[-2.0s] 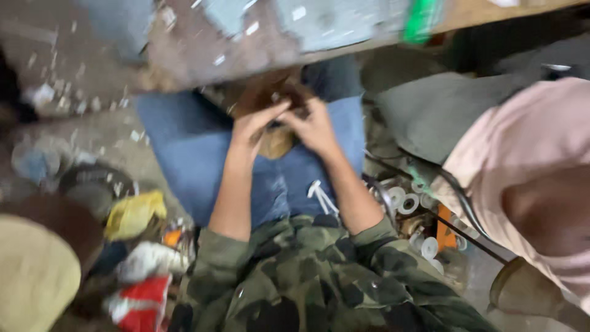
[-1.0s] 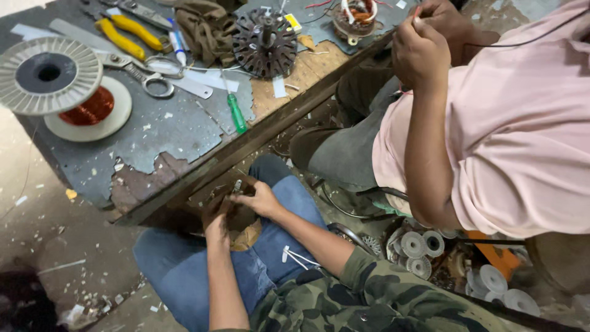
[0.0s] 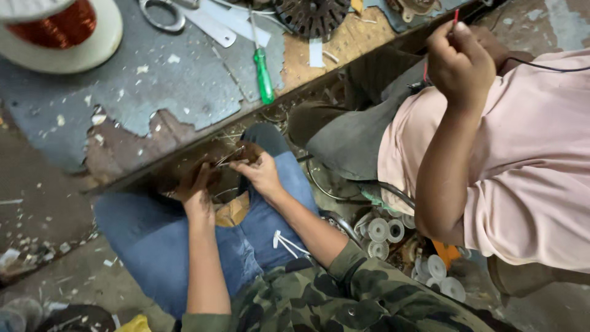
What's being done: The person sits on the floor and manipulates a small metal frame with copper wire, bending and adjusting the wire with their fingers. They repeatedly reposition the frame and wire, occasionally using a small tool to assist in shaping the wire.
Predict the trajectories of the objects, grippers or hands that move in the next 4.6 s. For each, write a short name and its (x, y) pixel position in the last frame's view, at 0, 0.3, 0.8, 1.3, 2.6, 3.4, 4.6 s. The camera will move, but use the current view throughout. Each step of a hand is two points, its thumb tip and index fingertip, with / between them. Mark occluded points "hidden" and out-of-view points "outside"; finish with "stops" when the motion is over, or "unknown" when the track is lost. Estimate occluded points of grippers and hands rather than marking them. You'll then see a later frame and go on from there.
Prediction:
metal nail clipper with wire wrapped around it: (229, 157) (235, 154) (250, 151) (248, 161) stops
left hand: (205, 167)/(201, 160) (208, 166)/(208, 160) (216, 170)/(220, 167) (228, 173)/(224, 170) (226, 169)/(226, 164) (226, 170)/(224, 164) (222, 169)/(218, 164)
right hand: (233, 164)/(236, 147) (240, 163)/(241, 144) (254, 154)/(258, 146) (257, 161)/(260, 147) (255, 158)/(257, 140) (255, 159)/(262, 145) (249, 171)/(262, 144)

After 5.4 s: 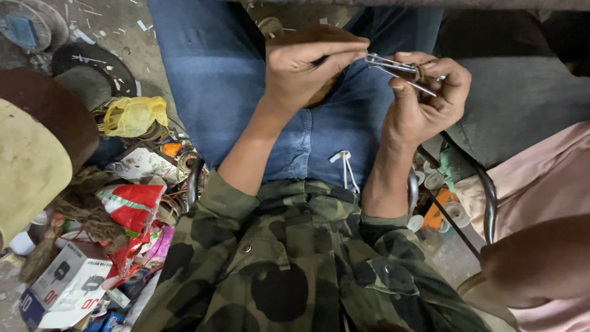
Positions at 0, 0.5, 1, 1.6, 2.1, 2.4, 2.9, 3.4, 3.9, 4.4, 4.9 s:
metal nail clipper with wire wrapped around it: (400, 66) (412, 57) (403, 61) (402, 64) (401, 64) (400, 65) (400, 64) (396, 66) (412, 49) (416, 54) (411, 51)
left hand: (356, 54)/(360, 40) (351, 52)/(355, 36) (350, 51)/(355, 38) (355, 51)/(357, 41) (356, 51)/(359, 41) (357, 52)/(360, 40) (359, 52)/(359, 39) (359, 52)/(359, 40) (352, 40)/(355, 25) (358, 48)/(363, 34) (358, 48)/(365, 33)
right hand: (396, 77)/(431, 69) (392, 85)/(448, 50) (381, 85)/(444, 50) (382, 86)/(435, 56) (379, 84)/(430, 59) (377, 87)/(429, 60) (376, 85)/(430, 58) (380, 83)/(422, 68) (395, 81)/(446, 41) (403, 85)/(460, 36) (405, 82)/(448, 31)

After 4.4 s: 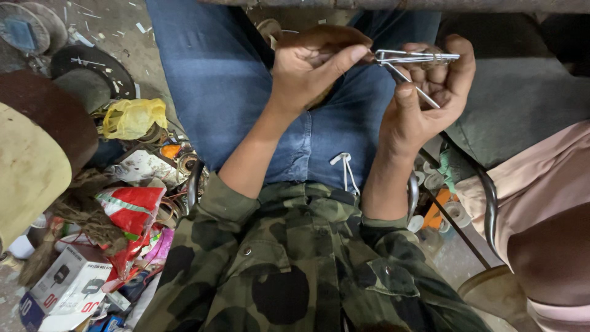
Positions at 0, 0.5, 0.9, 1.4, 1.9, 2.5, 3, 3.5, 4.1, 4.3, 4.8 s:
metal nail clipper with wire wrapped around it: (416, 57) (410, 54) (405, 51) (406, 49) (406, 50) (406, 51) (402, 45) (411, 54) (412, 61) (413, 62) (413, 66)
right hand: (403, 88)/(458, 39) (405, 85)/(446, 35) (411, 75)/(431, 35) (410, 74)/(429, 40) (410, 70)/(427, 45) (412, 67)/(425, 49) (415, 69)/(434, 26) (398, 83)/(463, 30) (389, 82)/(457, 43) (390, 84)/(454, 46) (392, 84)/(449, 50)

